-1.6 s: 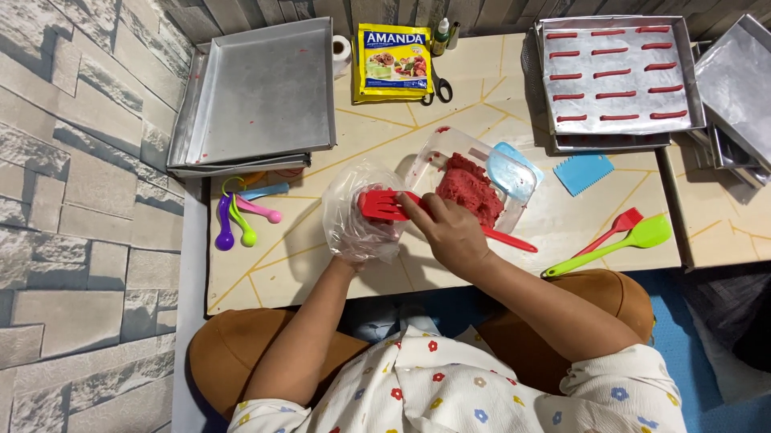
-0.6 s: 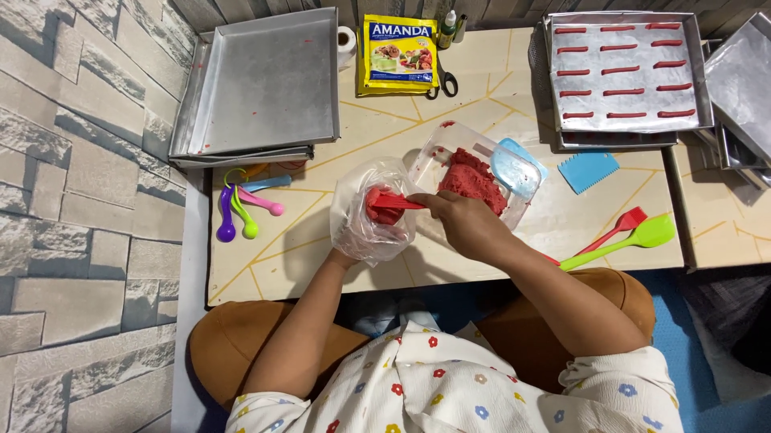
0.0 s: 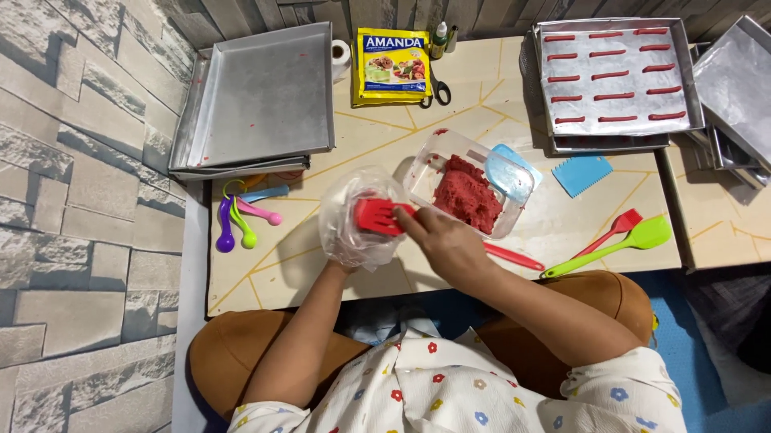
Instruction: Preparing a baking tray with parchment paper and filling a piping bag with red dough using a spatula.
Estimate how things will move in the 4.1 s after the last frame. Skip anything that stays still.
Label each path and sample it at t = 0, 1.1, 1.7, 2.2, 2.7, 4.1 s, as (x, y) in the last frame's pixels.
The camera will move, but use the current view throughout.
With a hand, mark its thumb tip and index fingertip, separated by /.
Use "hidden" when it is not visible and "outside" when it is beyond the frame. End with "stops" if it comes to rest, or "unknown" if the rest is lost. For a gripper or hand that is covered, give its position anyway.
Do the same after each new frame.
clear piping bag with red dough: (364, 218) (409, 239) (406, 231) (391, 227) (350, 208) (349, 205)
long red slotted spatula: (443, 235) (493, 194) (478, 182) (527, 180) (544, 184) (551, 191)
clear plastic tub of red dough: (467, 186) (467, 186) (467, 186) (467, 186) (467, 186) (509, 144)
left hand: (412, 241)/(395, 192) (416, 205)/(428, 206) (402, 207)/(419, 192) (412, 219)/(417, 195) (395, 229)/(402, 207) (352, 254)/(362, 233)
right hand: (425, 228)/(399, 209) (482, 171)/(483, 164) (469, 178)/(459, 171) (492, 172)/(484, 161) (503, 185)/(489, 179) (468, 155)/(478, 152)

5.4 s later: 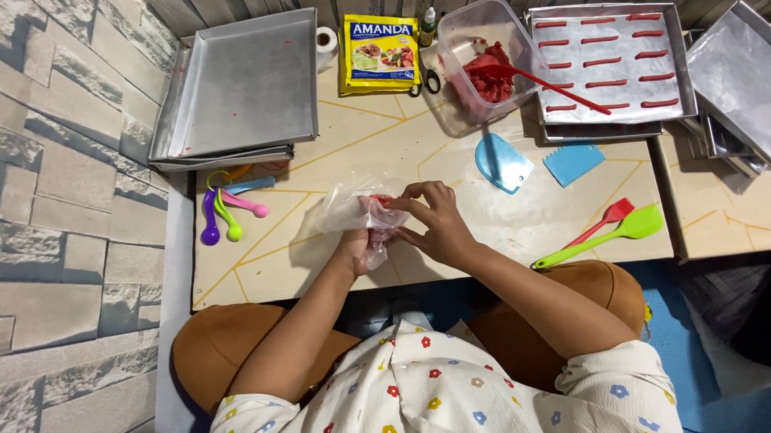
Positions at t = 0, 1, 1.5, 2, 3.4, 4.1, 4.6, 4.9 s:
clear piping bag with red dough: (365, 216) (369, 206) (382, 215) (380, 216) (360, 206) (369, 210) (395, 224) (405, 231)
left hand: (382, 200)/(391, 195) (396, 216)/(371, 185) (367, 191)/(380, 197) (368, 195)/(381, 202) (348, 201)/(360, 194) (385, 214)/(376, 198) (420, 254)/(408, 226) (438, 259)/(424, 237)
right hand: (394, 230)/(388, 206) (423, 188)/(415, 177) (418, 198)/(405, 197) (413, 202)/(397, 208) (435, 212)/(428, 204) (381, 246)/(388, 220) (394, 218)/(386, 207) (405, 208)/(391, 205)

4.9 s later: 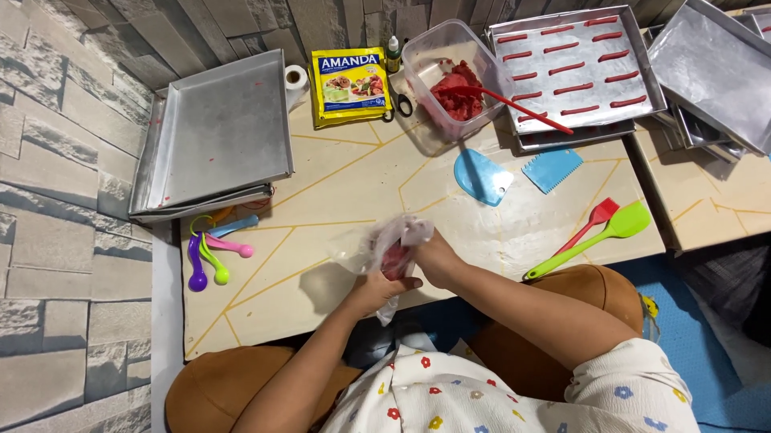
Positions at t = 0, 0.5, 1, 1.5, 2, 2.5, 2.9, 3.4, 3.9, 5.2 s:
clear piping bag with red dough: (392, 255) (391, 250) (391, 264) (404, 252) (408, 259) (409, 253) (413, 259) (400, 234) (365, 226) (363, 240)
left hand: (429, 280)/(414, 258) (417, 275)/(400, 246) (418, 277)/(408, 283) (424, 280)/(408, 242) (431, 290)/(408, 253) (426, 279)/(399, 239) (430, 286)/(408, 250) (408, 250)/(394, 219) (388, 235)/(365, 204) (379, 235)/(369, 221)
right hand: (388, 233)/(375, 232) (389, 228)/(380, 227) (383, 277)/(378, 262) (400, 214)/(400, 229) (400, 214)/(409, 224) (402, 204)/(406, 214) (413, 202)/(422, 215) (405, 173)/(416, 189) (393, 231)/(362, 206) (373, 269)/(383, 262)

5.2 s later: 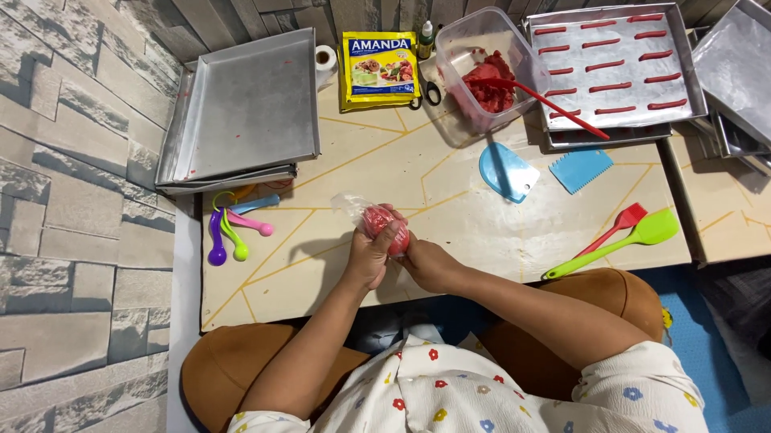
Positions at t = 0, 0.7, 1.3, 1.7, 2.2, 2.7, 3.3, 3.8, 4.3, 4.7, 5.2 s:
clear piping bag with red dough: (382, 226) (377, 228) (376, 229) (373, 215) (408, 236) (413, 228) (413, 220) (421, 214) (420, 217) (422, 215) (426, 220)
left hand: (399, 222)/(390, 208) (357, 202)/(371, 203) (297, 194)/(329, 175) (395, 219)/(381, 204) (424, 257)/(398, 218) (420, 244)/(410, 218) (414, 236)/(405, 244) (414, 238)/(420, 252) (418, 251)/(423, 263) (418, 255)/(429, 262) (427, 246)/(428, 260)
right hand: (390, 256)/(401, 250) (385, 265)/(402, 260) (386, 243)/(399, 253) (390, 261)/(393, 242) (400, 238)/(408, 216) (409, 212)/(415, 205) (393, 256)/(399, 237) (395, 236)/(403, 223) (393, 245)/(410, 235) (394, 239)/(411, 235) (421, 190)/(413, 193)

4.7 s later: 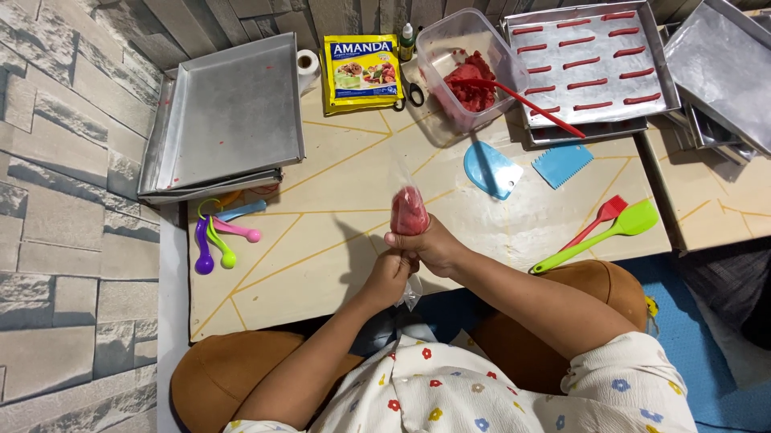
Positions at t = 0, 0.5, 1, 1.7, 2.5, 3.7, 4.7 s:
clear piping bag with red dough: (408, 215) (412, 221) (404, 213) (408, 213) (405, 211) (367, 210) (375, 214)
left hand: (406, 256)/(418, 262) (414, 246)/(415, 260) (400, 242)/(401, 256) (396, 248)/(401, 258) (405, 239)/(398, 263) (371, 227)/(378, 236) (376, 225)/(382, 235)
right hand: (382, 240)/(398, 235) (406, 191)/(398, 194) (390, 217)/(390, 203) (379, 241)/(384, 232) (380, 235)/(388, 235) (455, 382)/(378, 366) (393, 228)/(386, 236)

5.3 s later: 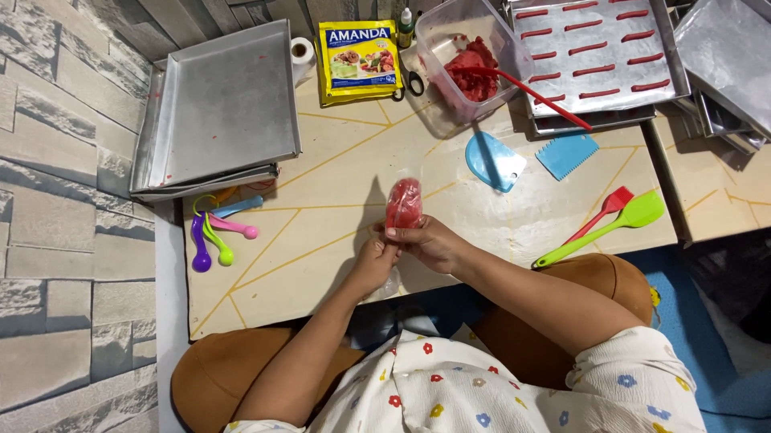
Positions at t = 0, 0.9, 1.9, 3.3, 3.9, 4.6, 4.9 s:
left hand: (399, 236)/(399, 256) (412, 246)/(412, 272) (419, 257)/(421, 274) (416, 239)/(419, 242) (400, 227)/(405, 239) (393, 231)/(390, 232) (387, 221)/(391, 224)
right hand: (380, 231)/(382, 228) (383, 231)/(396, 217) (389, 223)/(397, 210) (396, 192)/(395, 195) (386, 193)/(383, 199) (387, 215)/(390, 199) (392, 191)/(395, 179)

